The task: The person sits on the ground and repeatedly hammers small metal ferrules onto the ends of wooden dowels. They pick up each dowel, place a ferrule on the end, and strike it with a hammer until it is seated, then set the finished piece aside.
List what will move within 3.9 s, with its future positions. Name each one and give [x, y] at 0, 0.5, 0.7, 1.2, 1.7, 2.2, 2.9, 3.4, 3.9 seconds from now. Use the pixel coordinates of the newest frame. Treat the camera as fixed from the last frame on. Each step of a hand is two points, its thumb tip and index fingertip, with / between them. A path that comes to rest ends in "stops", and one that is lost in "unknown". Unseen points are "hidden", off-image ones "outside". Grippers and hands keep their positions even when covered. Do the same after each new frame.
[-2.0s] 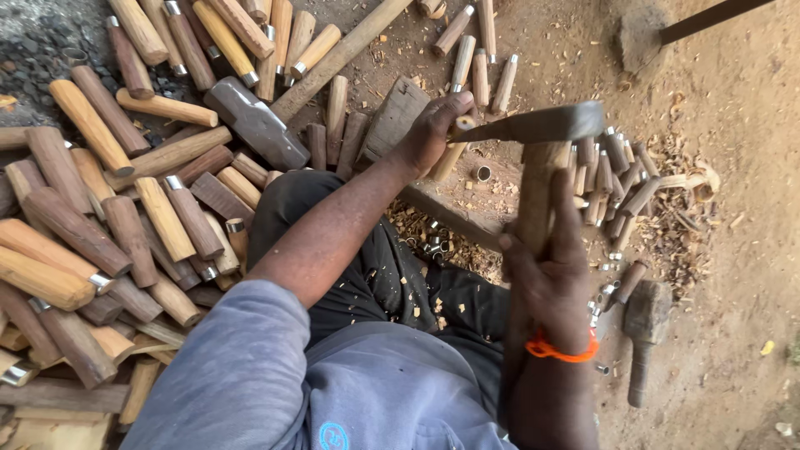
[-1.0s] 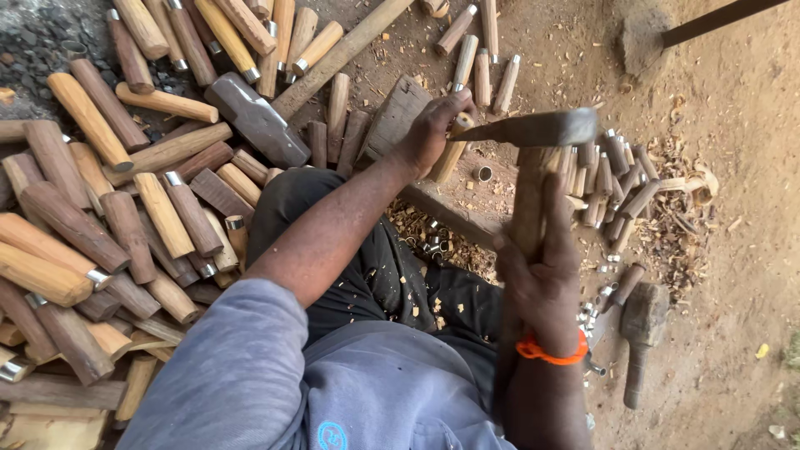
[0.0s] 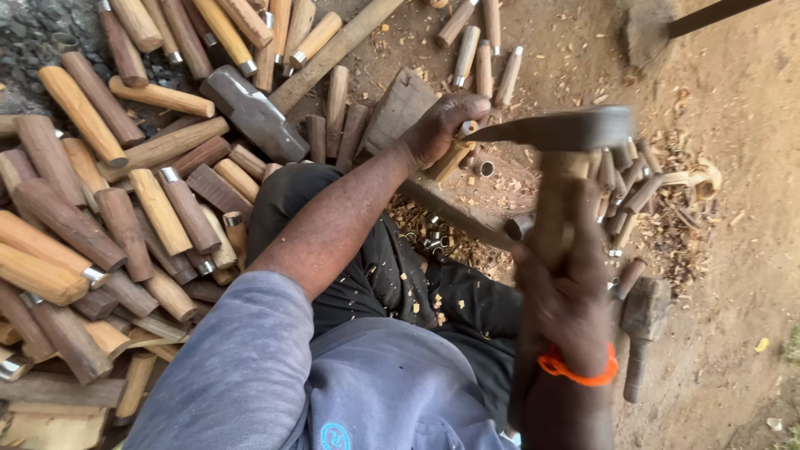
adze with long wooden handle: [558, 210] [590, 231] [565, 245] [502, 241] [448, 222] [459, 263] stops
light wooden dowel handle: [455, 153] [454, 140] [450, 131] [436, 91] [194, 208] [315, 214] [497, 146] [497, 157] [501, 151]
small sledge hammer with wooden handle: [519, 228] [519, 228] [519, 228] [519, 228] [519, 228] [547, 278] [518, 285] [526, 290] [657, 274]
left hand: [481, 102]/[475, 125] [470, 80]/[477, 113] [476, 92]/[477, 93] [457, 97]/[442, 79] [209, 240]/[171, 179] [296, 246]/[300, 206] [489, 161]/[502, 139] [491, 176]/[511, 137] [495, 176]/[502, 147]
right hand: [520, 255]/[589, 186] [540, 265]/[613, 204] [521, 271]/[574, 211] [471, 259]/[504, 184] [425, 233]/[427, 178] [526, 294]/[562, 259] [497, 301]/[513, 253] [499, 308]/[534, 253] [611, 297]/[664, 265]

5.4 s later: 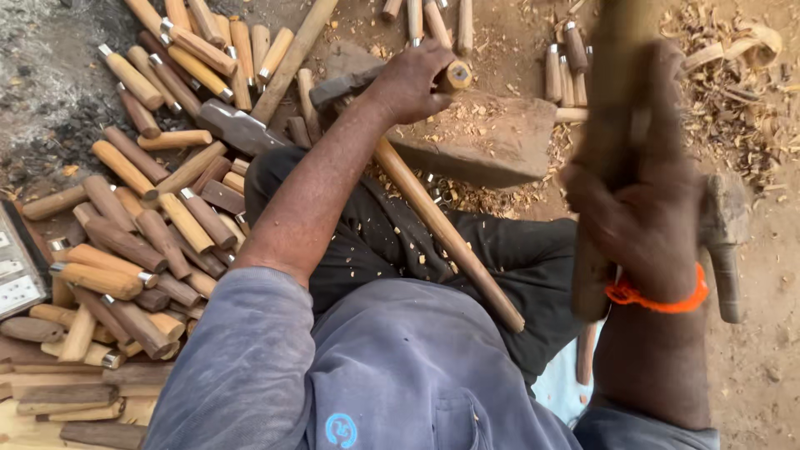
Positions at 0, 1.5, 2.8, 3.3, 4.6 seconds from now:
adze with long wooden handle: [412, 190] [412, 190] [412, 190] [412, 190] [420, 208]
light wooden dowel handle: [451, 77] [471, 117] [473, 121] [470, 108] [420, 138]
small sledge hammer with wooden handle: [612, 106] [567, 178] [538, 188] [563, 195] [562, 214]
small metal ferrule ring: hidden [482, 111] [486, 113] [478, 85] [430, 104]
left hand: [452, 105]/[451, 75] [467, 126]/[465, 120] [468, 131]/[464, 129] [468, 141]/[475, 87] [438, 168]/[437, 138]
right hand: [572, 177]/[654, 63] [552, 233]/[609, 166] [546, 220]/[571, 142] [553, 226]/[579, 153] [408, 211]/[426, 151]

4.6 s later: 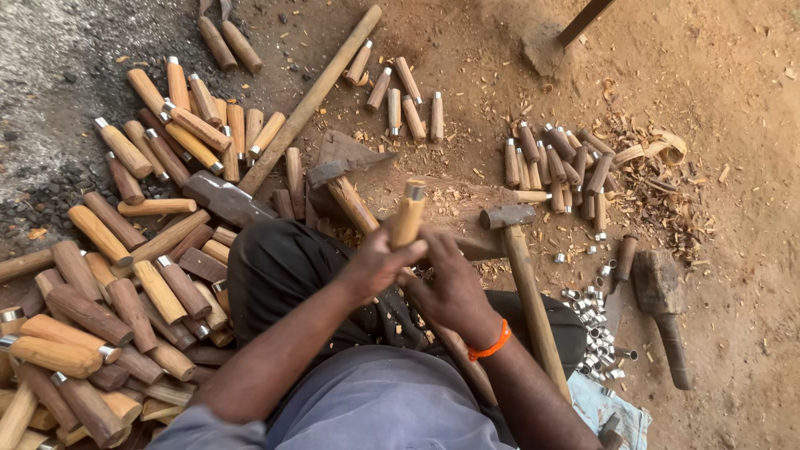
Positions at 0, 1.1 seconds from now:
adze with long wooden handle: [406, 278] [482, 269]
light wooden dowel handle: [408, 217] [395, 178]
left hand: [424, 243]/[421, 218] [396, 142]/[409, 151]
right hand: [395, 280]/[413, 228] [458, 290]/[483, 230]

